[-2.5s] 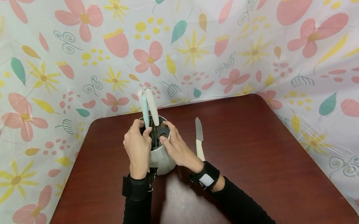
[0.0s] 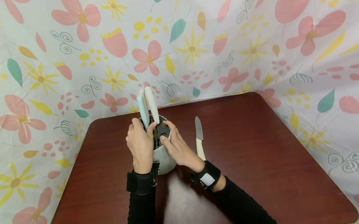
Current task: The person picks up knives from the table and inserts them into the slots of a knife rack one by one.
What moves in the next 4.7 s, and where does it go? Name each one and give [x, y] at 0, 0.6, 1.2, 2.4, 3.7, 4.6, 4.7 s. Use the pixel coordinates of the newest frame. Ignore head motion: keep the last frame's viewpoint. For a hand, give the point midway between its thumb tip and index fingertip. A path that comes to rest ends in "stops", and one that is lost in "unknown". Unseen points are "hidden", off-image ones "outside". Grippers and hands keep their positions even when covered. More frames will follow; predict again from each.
left hand: [155, 126] [154, 127] [154, 126] [153, 125] [196, 168] [193, 174] [193, 174]
right hand: [168, 129] [168, 129] [168, 127] [187, 113] [199, 158] [199, 166] [199, 166]

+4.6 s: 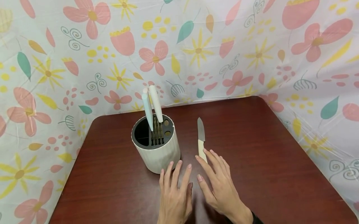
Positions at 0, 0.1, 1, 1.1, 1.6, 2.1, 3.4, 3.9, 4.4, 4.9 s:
cream-handled kitchen knife: [201, 141] [201, 141] [201, 141] [201, 141] [201, 141] [200, 142] [197, 141] [198, 138] [201, 134] [202, 128]
left hand: [197, 174] [197, 174] [197, 176] [198, 176] [200, 180] [205, 185] [212, 188] [211, 186] [210, 184] [211, 180]
right hand: [203, 167] [202, 166] [204, 144] [204, 143] [204, 140] [206, 149] [207, 155] [210, 151] [215, 140] [215, 133]

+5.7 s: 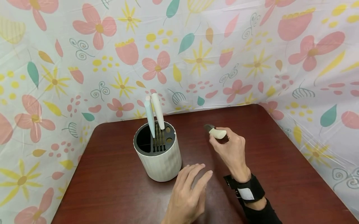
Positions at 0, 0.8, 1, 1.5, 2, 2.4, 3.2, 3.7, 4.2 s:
cream-handled kitchen knife: [213, 131] [212, 132] [213, 132] [211, 136] [207, 144] [205, 149] [200, 165] [198, 171] [197, 171]
left hand: [213, 177] [212, 172] [213, 170] [215, 167] [216, 164] [215, 166] [215, 182] [214, 185] [210, 185]
right hand: [220, 133] [219, 132] [218, 133] [216, 137] [209, 143] [207, 148] [201, 169] [197, 175] [198, 179]

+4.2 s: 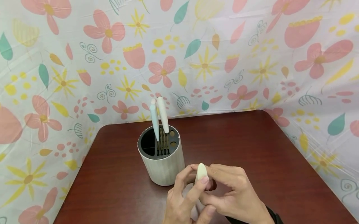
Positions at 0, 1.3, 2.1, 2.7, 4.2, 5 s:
cream-handled kitchen knife: [201, 176] [195, 178] [183, 176] [174, 171] [154, 164] [152, 141]
left hand: [215, 191] [204, 182] [195, 178] [186, 173] [153, 177] [154, 147]
right hand: [203, 184] [195, 186] [194, 147] [183, 142] [181, 137] [180, 136]

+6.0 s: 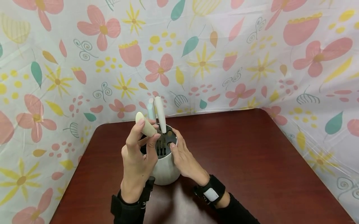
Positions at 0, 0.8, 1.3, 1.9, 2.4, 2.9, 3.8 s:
cream-handled kitchen knife: [154, 133] [156, 130] [159, 130] [160, 130] [161, 129] [162, 126] [166, 134]
left hand: [156, 128] [160, 123] [162, 122] [166, 122] [169, 120] [170, 119] [173, 112]
right hand: [177, 136] [177, 135] [177, 135] [177, 135] [177, 136] [177, 135] [203, 110]

